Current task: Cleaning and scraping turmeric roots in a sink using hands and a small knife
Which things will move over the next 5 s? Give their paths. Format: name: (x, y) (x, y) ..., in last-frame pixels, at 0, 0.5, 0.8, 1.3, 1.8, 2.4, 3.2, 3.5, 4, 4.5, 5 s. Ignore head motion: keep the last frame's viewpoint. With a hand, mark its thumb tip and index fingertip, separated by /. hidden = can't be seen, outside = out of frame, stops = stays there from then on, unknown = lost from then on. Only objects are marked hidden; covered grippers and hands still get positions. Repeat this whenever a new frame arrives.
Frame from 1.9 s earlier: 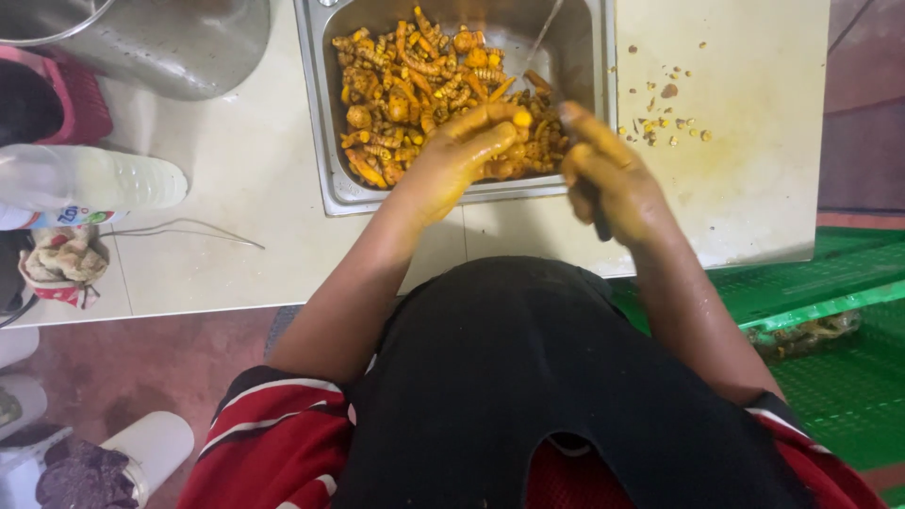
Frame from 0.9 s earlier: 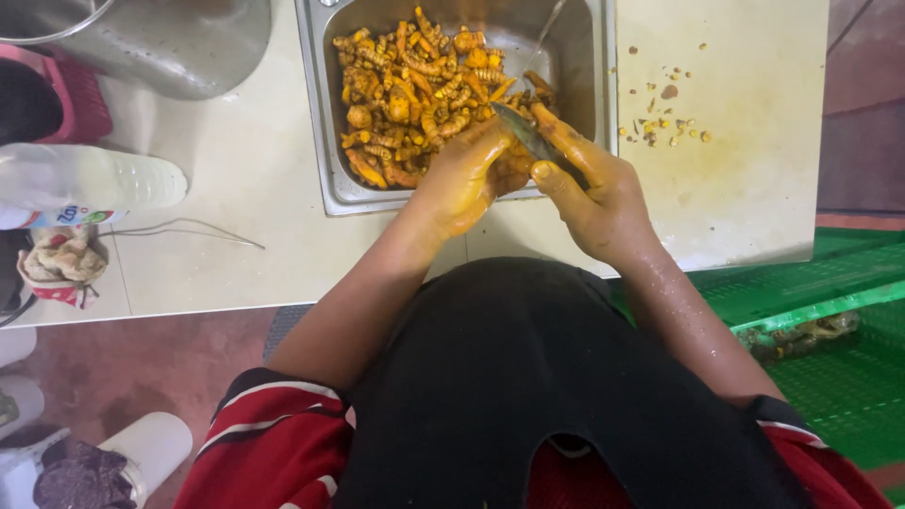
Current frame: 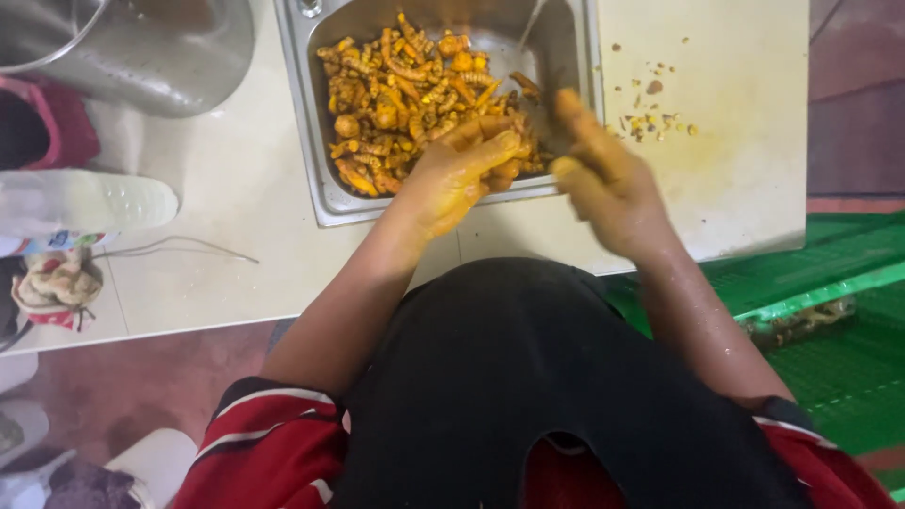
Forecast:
small dark-handled knife: (566, 146) (531, 149) (627, 132) (546, 152) (530, 150) (609, 163) (673, 141) (671, 144) (673, 141) (675, 138) (673, 148)
small turmeric root: (518, 139) (509, 153) (506, 134) (507, 147) (504, 151) (487, 167) hidden hidden hidden hidden hidden
handful of turmeric roots: hidden hidden hidden hidden hidden hidden (400, 99) (523, 52) (527, 43) hidden hidden
left hand: (516, 138)/(523, 130) (511, 156)/(515, 141) (496, 140)/(506, 124) (510, 134)/(515, 127) (508, 137)/(517, 139) (485, 164)/(491, 162) (412, 117)/(414, 114) (531, 32)/(531, 54) (526, 27)/(540, 44) (368, 105)/(370, 81) (528, 17)/(550, 27)
right hand: (563, 167)/(570, 103) (542, 173)/(532, 122) (620, 134)/(645, 76) (553, 171)/(549, 106) (542, 169)/(529, 127) (605, 145)/(619, 90) (657, 143)/(668, 122) (654, 138)/(661, 125) (656, 140)/(658, 128) stops

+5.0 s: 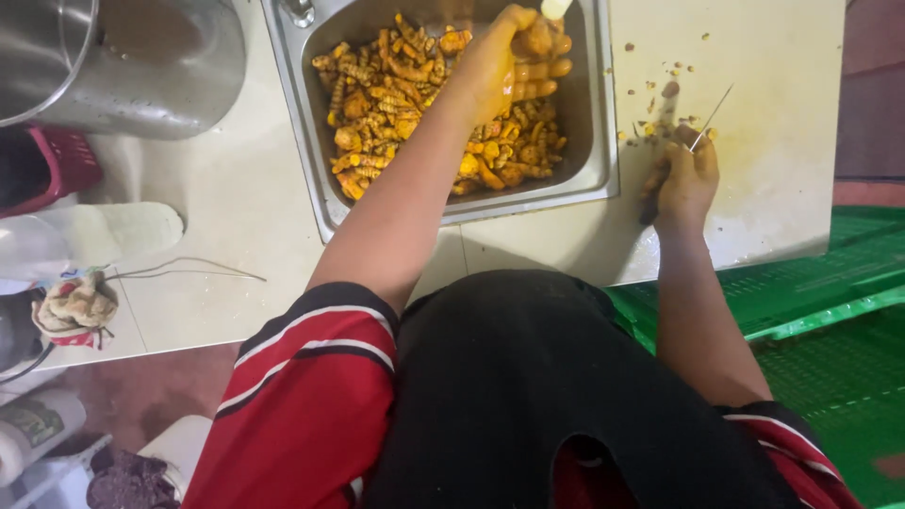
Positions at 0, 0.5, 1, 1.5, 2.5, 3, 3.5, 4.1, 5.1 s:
small dark-handled knife: (690, 151) (603, 163) (534, 198) (533, 211) (541, 211) (661, 169) (522, 190) (524, 209) (664, 145)
large knobby turmeric root: (539, 42) (512, 105) (512, 146) (505, 166) (511, 162) (504, 172) (510, 159) (509, 178) (511, 141)
left hand: (532, 20)/(557, 28) (504, 59)/(516, 52) (502, 111)/(530, 136) (489, 135)/(516, 162) (485, 125)/(522, 123) (477, 124)/(509, 152) (487, 137)/(496, 172) (502, 149)/(519, 161) (490, 151)/(496, 117)
right hand: (675, 148)/(676, 132) (598, 164)/(609, 100) (546, 217)/(536, 151) (543, 231)/(528, 175) (545, 215)/(534, 148) (667, 151)/(673, 118) (531, 214)/(532, 139) (529, 223)/(520, 171) (665, 144)/(688, 91)

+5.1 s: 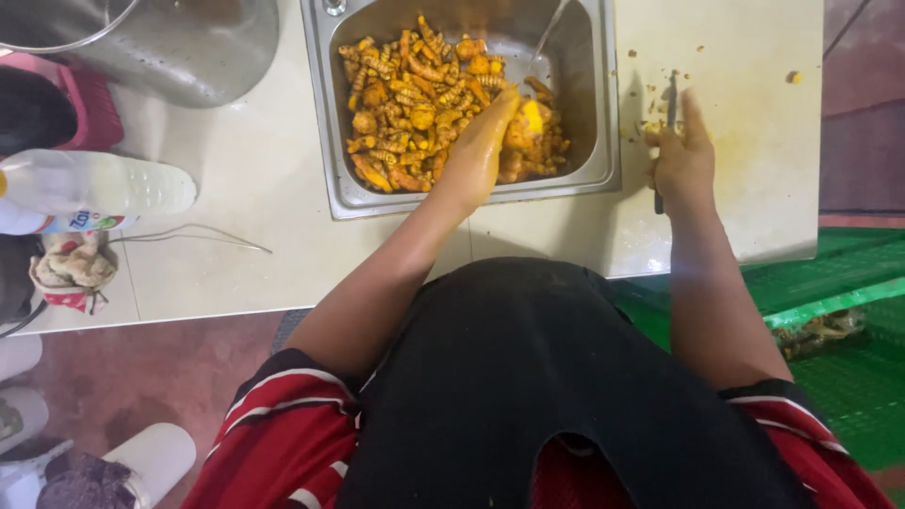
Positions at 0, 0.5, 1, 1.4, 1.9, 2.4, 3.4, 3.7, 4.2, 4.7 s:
small dark-handled knife: (667, 139) (534, 152) (533, 165) (626, 165) (550, 158) (543, 149) (538, 167) (538, 166) (540, 151) (567, 186)
large knobby turmeric root: (526, 124) (524, 135) (516, 153) (512, 154) (532, 137) (527, 143) (526, 139) (527, 138) (532, 135) (542, 144)
left hand: (506, 133)/(514, 100) (521, 102)/(541, 96) (519, 117)/(523, 149) (523, 109)/(527, 145) (512, 109)/(529, 110) (513, 131)/(511, 158) (524, 93)/(528, 137) (524, 101)/(525, 135) (519, 116)/(537, 133) (526, 132)/(541, 137)
right hand: (668, 136)/(689, 90) (542, 173)/(546, 110) (536, 185)/(536, 143) (633, 141)/(644, 101) (559, 178)/(565, 112) (558, 172)/(552, 140) (543, 187)/(547, 128) (544, 185)/(549, 136) (553, 164)/(552, 134) (582, 139)/(580, 126)

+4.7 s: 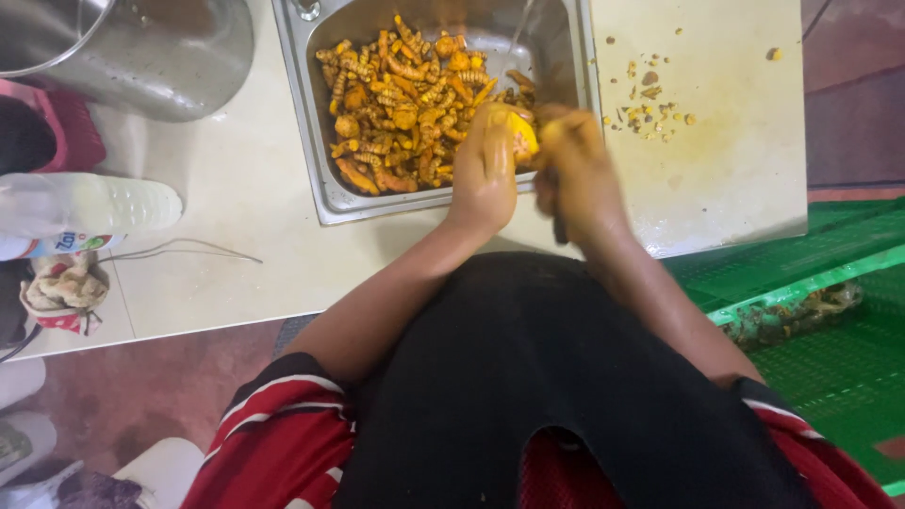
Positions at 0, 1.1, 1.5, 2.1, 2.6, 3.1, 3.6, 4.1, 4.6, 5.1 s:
small dark-handled knife: (549, 177) (500, 154) (516, 150) (535, 154) (655, 148) (546, 168) (542, 169) (536, 175) (537, 176) (537, 182)
large knobby turmeric root: (519, 137) (496, 134) (494, 155) (493, 155) (477, 127) (493, 131) (498, 136) (497, 136) (497, 125) (504, 114)
left hand: (502, 126)/(518, 130) (493, 101)/(504, 111) (495, 107)/(512, 130) (506, 113)/(519, 137) (472, 66)/(497, 101) (496, 82)/(510, 113) (495, 96)/(499, 131) (493, 95)/(509, 123) (474, 89)/(502, 100) (481, 96)/(501, 90)
right hand: (560, 129)/(556, 116) (508, 171)/(511, 115) (520, 168)/(520, 131) (548, 170)/(529, 131) (642, 130)/(650, 101) (572, 186)/(538, 142) (576, 190)/(533, 147) (562, 194)/(545, 193) (549, 198)/(523, 143) (543, 195)/(523, 140)

